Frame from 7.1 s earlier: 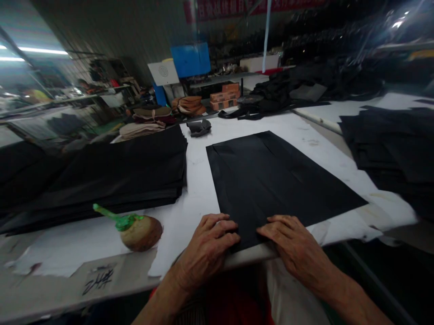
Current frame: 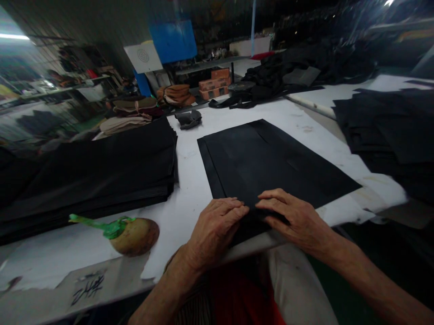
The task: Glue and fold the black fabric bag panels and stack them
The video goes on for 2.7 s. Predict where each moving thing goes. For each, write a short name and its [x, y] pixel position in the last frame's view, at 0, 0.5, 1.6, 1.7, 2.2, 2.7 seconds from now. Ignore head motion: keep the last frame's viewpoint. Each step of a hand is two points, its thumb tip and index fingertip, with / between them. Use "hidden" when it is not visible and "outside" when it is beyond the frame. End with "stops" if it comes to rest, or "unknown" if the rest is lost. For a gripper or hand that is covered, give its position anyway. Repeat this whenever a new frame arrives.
left hand: [241, 217]/[248, 211] [234, 232]/[245, 225] [230, 238]/[247, 231] [230, 239]/[248, 232] [223, 235]/[240, 230] [236, 246]/[252, 239]
right hand: [266, 215]/[256, 208] [268, 221]/[256, 221] [275, 222]/[259, 217] [280, 223]/[261, 215] [280, 232]/[258, 228] [279, 232]/[258, 229]

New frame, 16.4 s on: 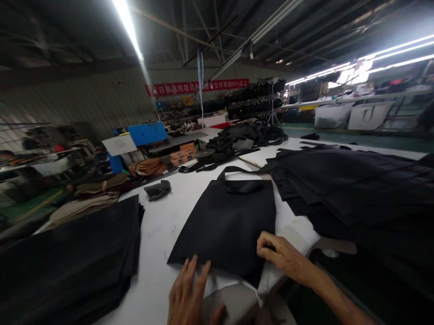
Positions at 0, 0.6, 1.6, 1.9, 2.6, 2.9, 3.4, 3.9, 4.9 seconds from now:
glue bottle with green nozzle: hidden outside outside outside outside outside [259, 320] [244, 309] [221, 290]
black fabric bag panel with straps: [229, 226] [233, 219] [227, 233] [219, 234] [224, 230] stops
right hand: [261, 249]/[262, 254] [273, 237]/[274, 244] [275, 245]/[271, 240] [248, 270]/[244, 249] [238, 292]/[233, 276] outside/[213, 323] outside/[266, 283] unknown

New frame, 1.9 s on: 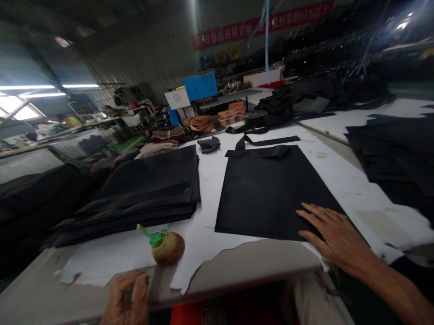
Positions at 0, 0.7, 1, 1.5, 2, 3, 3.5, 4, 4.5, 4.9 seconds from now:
glue bottle with green nozzle: [167, 247] [172, 253] [252, 287] [333, 276] [311, 260] [280, 235] [293, 235] [300, 234] [308, 235] [282, 225]
left hand: [146, 272]/[141, 270] [182, 263]/[165, 252] [254, 304]/[247, 265] [292, 288]/[304, 268] [235, 215]/[238, 208] [237, 223]/[238, 209] stops
right hand: [305, 231]/[300, 212] [300, 244]/[293, 230] outside/[273, 256] [333, 300]/[337, 250] unknown

